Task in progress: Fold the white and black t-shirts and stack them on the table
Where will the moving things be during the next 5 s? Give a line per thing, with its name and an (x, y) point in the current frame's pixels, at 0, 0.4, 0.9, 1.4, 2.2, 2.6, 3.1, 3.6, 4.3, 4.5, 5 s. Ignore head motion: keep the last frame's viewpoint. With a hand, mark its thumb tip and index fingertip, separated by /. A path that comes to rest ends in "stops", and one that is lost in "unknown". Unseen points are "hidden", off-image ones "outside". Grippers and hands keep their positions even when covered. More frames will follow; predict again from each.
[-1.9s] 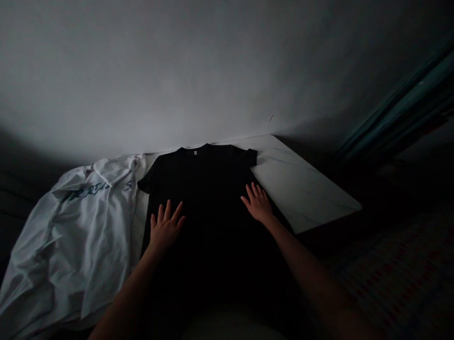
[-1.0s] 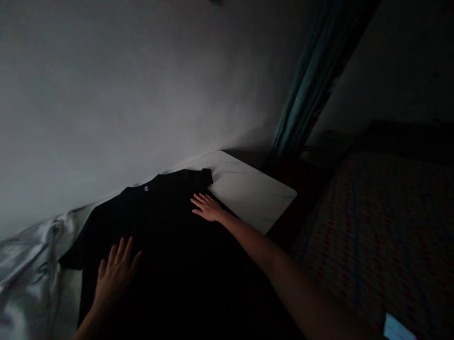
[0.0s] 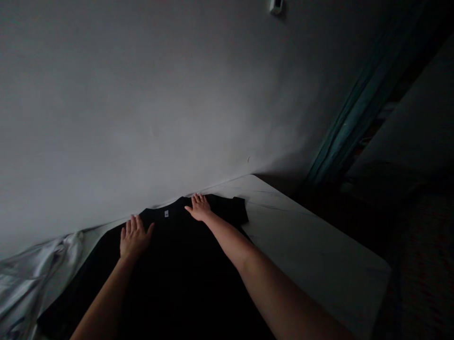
black t-shirt: (181, 279) (181, 279) (181, 279) (181, 279) (184, 290) (185, 294) (190, 286) (190, 286) (190, 286) (190, 286) (184, 282)
left hand: (152, 227)/(141, 218) (145, 229)/(138, 220) (126, 260)/(121, 247) (113, 310)/(115, 286) unknown
right hand: (186, 207)/(191, 197) (194, 205)/(199, 196) (199, 223)/(203, 211) (197, 254)/(198, 235) (117, 251)/(123, 235) (114, 250)/(122, 233) (127, 240)/(124, 230) (128, 244)/(127, 233) (201, 211)/(203, 200) (204, 211)/(202, 202) (248, 203)/(240, 197)

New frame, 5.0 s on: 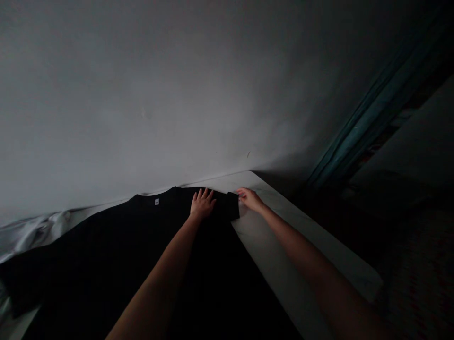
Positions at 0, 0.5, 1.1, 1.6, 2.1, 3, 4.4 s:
black t-shirt: (170, 269) (164, 268) (165, 266) (167, 269) (167, 274) (170, 276) (193, 294)
right hand: (241, 199)/(235, 192) (238, 199)/(231, 192) (240, 197)/(234, 194) (235, 204)/(238, 200) (233, 215)/(236, 210) (232, 216)/(232, 210) (25, 271)/(32, 260)

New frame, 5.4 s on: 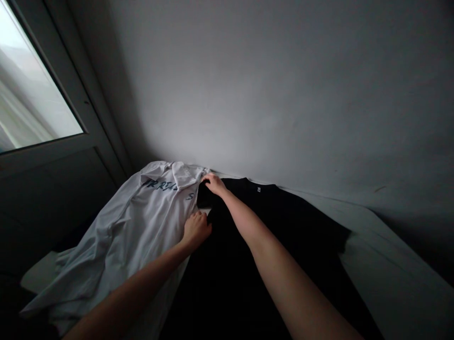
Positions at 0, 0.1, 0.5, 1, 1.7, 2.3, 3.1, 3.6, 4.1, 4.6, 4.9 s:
black t-shirt: (255, 263) (257, 262) (268, 270) (267, 263) (263, 248) (263, 252) (265, 261) (264, 257) (266, 261) (274, 290) (277, 302)
left hand: (208, 224)/(205, 221) (207, 229)/(209, 223) (228, 247)/(236, 238) (234, 205)/(238, 201) (239, 176)/(239, 176) (242, 182)/(242, 180) (243, 181)/(246, 181) (242, 182)/(242, 179) (243, 181)/(243, 179) (238, 208)/(245, 203) (236, 232)/(241, 223)
right hand: (207, 184)/(202, 182) (218, 179)/(213, 177) (249, 181)/(245, 181) (255, 188)/(257, 190) (259, 194)/(261, 194) (263, 201)/(267, 196) (256, 217)/(256, 206) (238, 194)/(241, 185) (235, 195)/(238, 187) (237, 223)/(236, 210) (238, 245)/(236, 229)

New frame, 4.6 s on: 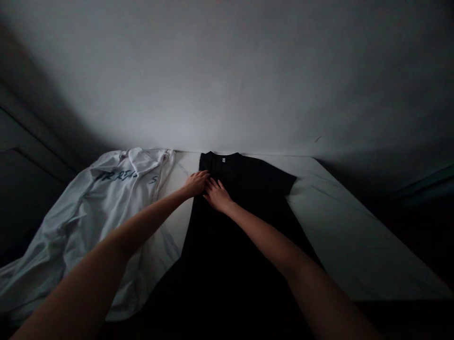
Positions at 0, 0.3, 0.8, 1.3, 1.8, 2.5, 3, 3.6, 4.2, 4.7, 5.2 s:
black t-shirt: (240, 238) (242, 245) (247, 251) (249, 251) (248, 247) (246, 241) (246, 240) (248, 245) (249, 250) (250, 253) (244, 240)
left hand: (203, 182)/(210, 176) (203, 203)/(208, 194) (197, 256)/(198, 248) (203, 283)/(207, 278) (213, 214)/(221, 215) (207, 204)/(212, 191) (208, 216)/(210, 201) (208, 271)/(213, 246) (190, 322)/(179, 303) outside (206, 202)/(210, 196)
right hand: (204, 195)/(202, 184) (205, 212)/(202, 200) (207, 241)/(199, 241) (210, 245)/(207, 247) (215, 260)/(206, 259) (216, 216)/(213, 206) (217, 200)/(215, 194) (215, 258)/(210, 240) (212, 321)/(198, 319) outside (204, 213)/(203, 201)

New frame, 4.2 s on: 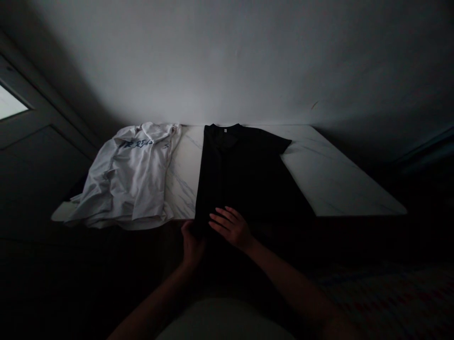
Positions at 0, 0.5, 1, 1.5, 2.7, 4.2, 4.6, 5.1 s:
black t-shirt: (245, 187) (246, 187) (243, 187) (233, 179) (234, 179) (228, 182) (227, 181) (225, 175)
left hand: (202, 236)/(194, 224) (196, 248)/(204, 242) (210, 159)/(214, 156) (212, 131)/(212, 127) (270, 135)/(266, 135) (236, 129)/(233, 125) (234, 128)/(230, 122) (245, 127)/(242, 125)
right hand: (218, 226)/(208, 225) (222, 242)/(214, 242) (209, 168)/(208, 160) (227, 136)/(230, 134) (289, 154)/(288, 153) (259, 168)/(253, 169) (246, 168)/(248, 163) (240, 153)/(244, 145)

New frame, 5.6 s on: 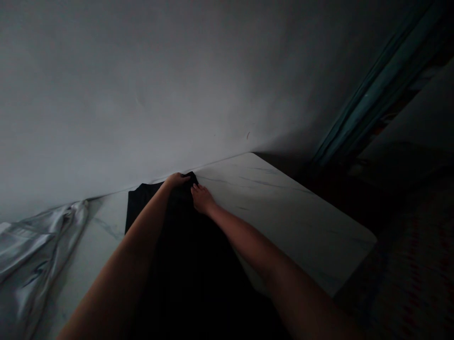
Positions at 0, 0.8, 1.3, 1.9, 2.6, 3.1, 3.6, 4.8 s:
black t-shirt: (181, 260) (180, 269) (181, 274) (179, 274) (180, 282) (184, 281) (184, 280) (181, 262)
left hand: (190, 178)/(185, 181) (170, 199)/(165, 191) (168, 196)/(166, 194) (166, 194)/(169, 192) (161, 204)/(167, 196) (165, 203)/(169, 193) (154, 205)/(161, 196) (188, 190)/(194, 185)
right hand: (194, 197)/(191, 188) (182, 199)/(186, 194) (183, 211)/(180, 210) (184, 207)/(184, 209) (176, 225)/(170, 227) (183, 217)/(183, 221) (181, 218)/(179, 224) (188, 200)/(187, 202)

